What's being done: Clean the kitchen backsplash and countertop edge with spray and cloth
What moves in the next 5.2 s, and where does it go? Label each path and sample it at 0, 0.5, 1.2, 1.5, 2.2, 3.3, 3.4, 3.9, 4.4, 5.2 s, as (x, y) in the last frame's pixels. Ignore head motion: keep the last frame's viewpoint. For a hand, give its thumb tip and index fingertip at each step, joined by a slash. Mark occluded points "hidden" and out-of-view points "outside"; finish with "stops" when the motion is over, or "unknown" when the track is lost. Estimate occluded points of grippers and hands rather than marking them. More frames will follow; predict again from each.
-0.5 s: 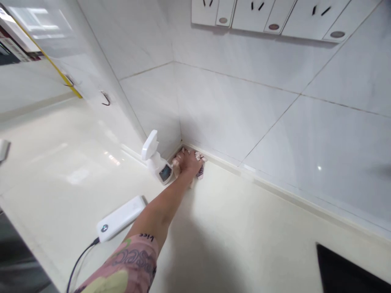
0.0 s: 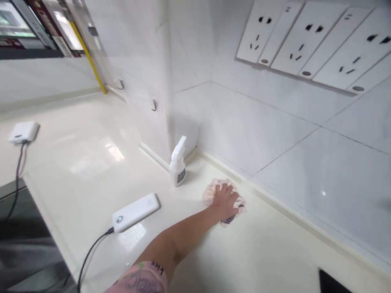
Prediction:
pink cloth: (225, 201) (190, 222) (188, 224) (191, 221) (190, 224) (192, 232) stops
white spray bottle: (178, 165) (178, 165) (188, 175) (202, 177) (208, 182) (208, 181) (208, 179) (206, 180) (206, 179) (208, 188)
left hand: (241, 211)/(237, 197) (200, 237)/(204, 215) (201, 241)/(206, 216) (202, 244)/(207, 219) (201, 244)/(206, 219) (213, 207)/(206, 187) (213, 207)/(205, 187) (213, 206)/(204, 189) (213, 206)/(205, 188) (211, 212)/(206, 190)

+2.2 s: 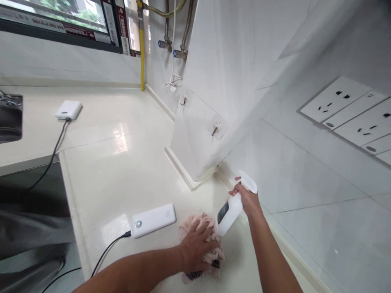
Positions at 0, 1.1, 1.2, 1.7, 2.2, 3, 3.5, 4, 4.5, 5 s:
pink cloth: (202, 246) (203, 255) (203, 255) (203, 255) (203, 255) (203, 255) (203, 255) (196, 244) (196, 244) (199, 248)
white spray bottle: (232, 208) (231, 206) (231, 204) (229, 204) (230, 204) (234, 216) (219, 213) (188, 179) (190, 177) (189, 175)
left hand: (211, 272)/(219, 245) (230, 235)/(223, 209) (230, 234)/(222, 210) (230, 234)/(221, 211) (230, 234)/(222, 211) (227, 239)/(223, 213) (213, 225)/(208, 201) (188, 194)/(181, 180) (188, 195)/(179, 177) (203, 265)/(212, 248)
right hand: (235, 186)/(234, 179) (228, 182)/(231, 179) (227, 180)/(230, 179) (226, 178)/(228, 178) (230, 181)/(230, 185) (231, 204)/(233, 199) (219, 213)/(226, 195) (213, 244)/(212, 235) (211, 251)/(214, 244) (216, 259)/(215, 264)

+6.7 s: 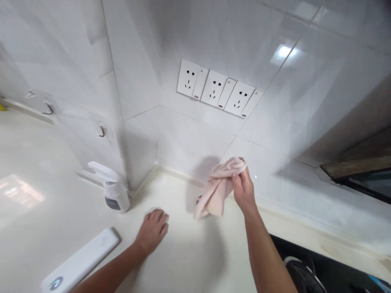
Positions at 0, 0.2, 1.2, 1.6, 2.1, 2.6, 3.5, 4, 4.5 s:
pink cloth: (219, 186) (230, 156) (200, 190) (214, 177) (217, 174) (223, 194) (204, 191) (199, 186) (199, 186)
right hand: (234, 173)/(232, 164) (238, 135)/(239, 139) (213, 174)/(214, 178) (224, 160)/(226, 164) (228, 154)/(230, 158) (232, 187)/(231, 187) (203, 190)/(206, 190) (190, 187)/(192, 188) (191, 186)/(194, 189)

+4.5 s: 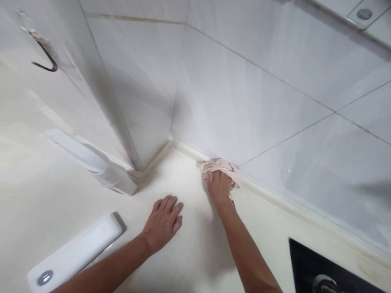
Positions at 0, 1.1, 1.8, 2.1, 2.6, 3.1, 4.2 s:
pink cloth: (220, 173) (239, 188) (230, 185) (236, 189) (261, 202) hidden (250, 194)
right hand: (210, 172)/(213, 175) (248, 193)/(250, 191) (226, 182)/(230, 184) (249, 193)/(251, 196) (280, 207)/(280, 208) unknown

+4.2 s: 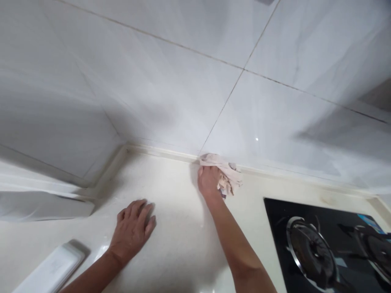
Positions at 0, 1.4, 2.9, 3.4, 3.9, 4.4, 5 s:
pink cloth: (221, 173) (253, 181) (256, 185) (254, 184) (252, 183) (246, 187) (243, 186)
left hand: (151, 216)/(152, 206) (150, 215)/(150, 203) (148, 216)/(153, 196) (199, 203)/(203, 190) (226, 186)/(226, 175) stops
right hand: (205, 167)/(207, 166) (268, 176)/(266, 174) (298, 170)/(297, 174) (284, 168)/(284, 170) (280, 167)/(282, 170) (261, 162)/(264, 164) (263, 163)/(265, 166)

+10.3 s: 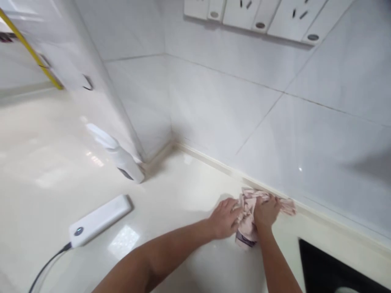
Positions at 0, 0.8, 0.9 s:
pink cloth: (254, 212) (170, 171) (169, 170)
left hand: (236, 223)/(241, 208) (173, 195)/(174, 180) (173, 196)/(175, 181)
right hand: (260, 198)/(269, 194) (167, 160)/(167, 157) (165, 157)/(167, 157)

